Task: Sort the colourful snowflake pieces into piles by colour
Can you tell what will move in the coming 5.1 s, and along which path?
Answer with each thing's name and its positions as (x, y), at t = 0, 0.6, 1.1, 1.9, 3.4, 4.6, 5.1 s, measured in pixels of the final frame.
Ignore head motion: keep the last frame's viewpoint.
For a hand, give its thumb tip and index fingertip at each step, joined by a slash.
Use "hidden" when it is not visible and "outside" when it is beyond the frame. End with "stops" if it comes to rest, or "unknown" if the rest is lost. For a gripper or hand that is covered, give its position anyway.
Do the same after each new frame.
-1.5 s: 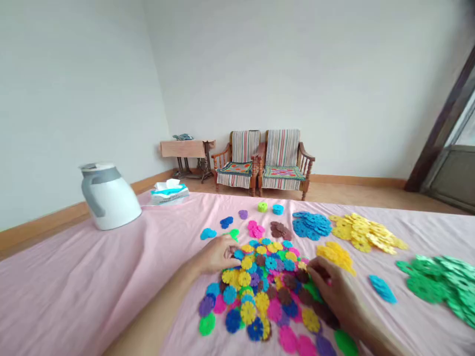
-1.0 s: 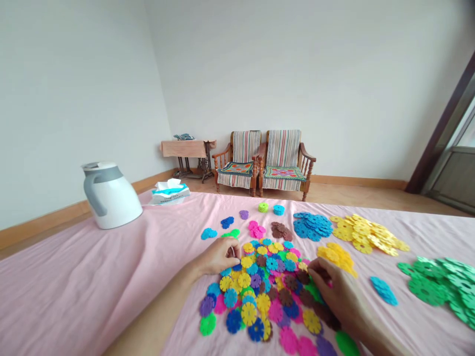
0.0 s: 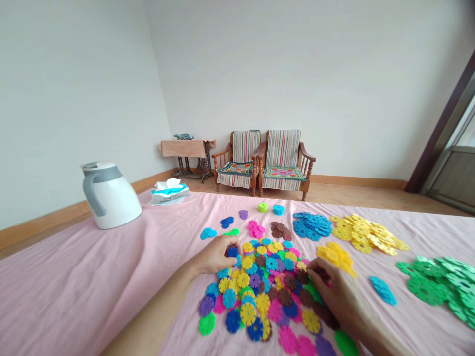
left hand: (232, 261)/(241, 257) (215, 232)/(216, 230) (228, 237)/(232, 237) (230, 236)/(234, 239) (205, 228)/(207, 226) (234, 261)/(239, 268) (234, 261)/(239, 268)
right hand: (310, 271)/(310, 281) (309, 270)/(309, 280) (309, 270)/(309, 279) (299, 261)/(292, 252) (344, 247)/(341, 247) (308, 275)/(311, 278) (306, 278)/(307, 278)

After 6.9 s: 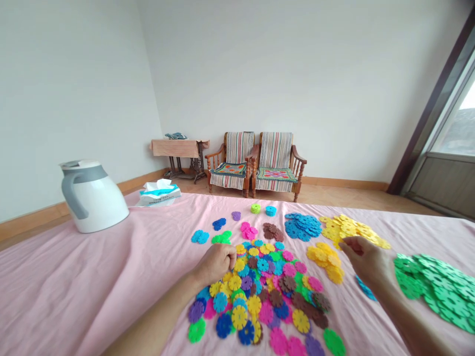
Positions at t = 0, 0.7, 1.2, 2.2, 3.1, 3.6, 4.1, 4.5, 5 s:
pink snowflake piece: (301, 267) (301, 267) (303, 266) (306, 254) stops
pink snowflake piece: hidden hidden hidden hidden (293, 265) (316, 256) (317, 263) stops
light blue snowflake piece: hidden hidden hidden hidden hidden hidden (281, 267) (284, 269) (305, 266)
right hand: (342, 243)/(342, 246) (307, 259)/(305, 259) (303, 270)/(302, 267) (319, 251)/(317, 246) (297, 265)/(295, 269) (311, 257)/(309, 257) (279, 268)/(280, 266) (284, 272)/(282, 267) (300, 258)/(304, 263)

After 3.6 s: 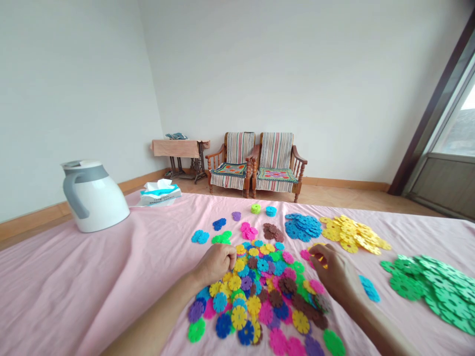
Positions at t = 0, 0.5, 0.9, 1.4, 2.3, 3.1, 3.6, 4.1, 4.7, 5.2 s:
light blue snowflake piece: hidden (281, 268) (284, 269) (305, 266) hidden (368, 279) (368, 279) hidden hidden hidden
light blue snowflake piece: hidden hidden hidden hidden (303, 273) (303, 271) (312, 266) (334, 272) (367, 281) (367, 281)
right hand: (311, 257)/(309, 257) (279, 269)/(280, 266) (284, 273)/(282, 268) (300, 258)/(304, 264) unknown

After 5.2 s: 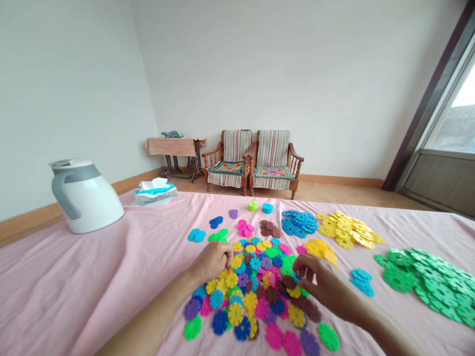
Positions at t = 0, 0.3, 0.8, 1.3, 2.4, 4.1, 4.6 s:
light blue snowflake piece: (297, 277) (299, 279) (303, 284) hidden (357, 288) hidden hidden
right hand: (307, 281)/(299, 278) (305, 284)/(296, 281) (319, 294)/(299, 286) (306, 285)/(300, 289) (294, 276)/(291, 288) (329, 257)/(334, 266) (295, 266)/(293, 271)

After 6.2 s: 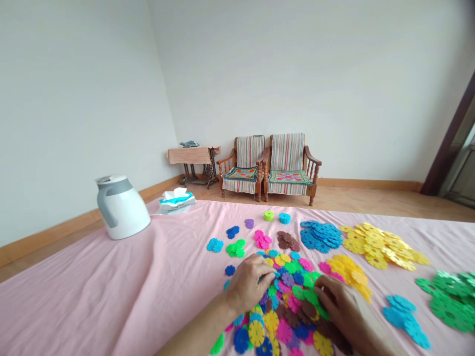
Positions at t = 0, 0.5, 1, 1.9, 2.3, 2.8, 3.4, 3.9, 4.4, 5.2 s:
light blue snowflake piece: (276, 276) (215, 239) hidden hidden hidden hidden hidden hidden hidden hidden
light blue snowflake piece: hidden (231, 287) (231, 287) (231, 287) (231, 287) (231, 287) (236, 278) (229, 270) (222, 260) (212, 247)
left hand: (274, 274)/(279, 278) (215, 238)/(216, 238) (228, 246)/(228, 249) (217, 237)/(218, 242) (221, 237)/(221, 242) (244, 266)/(246, 269) (238, 287)/(241, 279) (239, 279)/(241, 279) (236, 269)/(236, 270) (213, 240)/(215, 238)
right hand: (316, 288)/(319, 300) (318, 289)/(320, 298) (318, 291)/(320, 299) outside/(207, 345) (255, 314)/(252, 320) (312, 289)/(307, 287) (311, 287)/(309, 292) (311, 287)/(309, 293) stops

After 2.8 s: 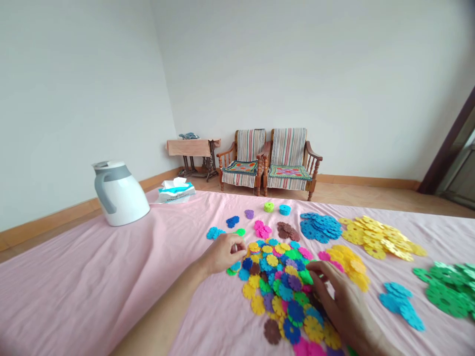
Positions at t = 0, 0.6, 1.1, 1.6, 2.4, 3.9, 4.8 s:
light blue snowflake piece: (235, 266) (236, 263) (229, 255) (222, 245) (212, 233) stops
left hand: (244, 253)/(245, 256) (237, 272)/(240, 265) (239, 264)/(241, 264) (235, 255)/(235, 256) (213, 228)/(214, 226) (238, 249)/(245, 252) (243, 268)/(248, 260)

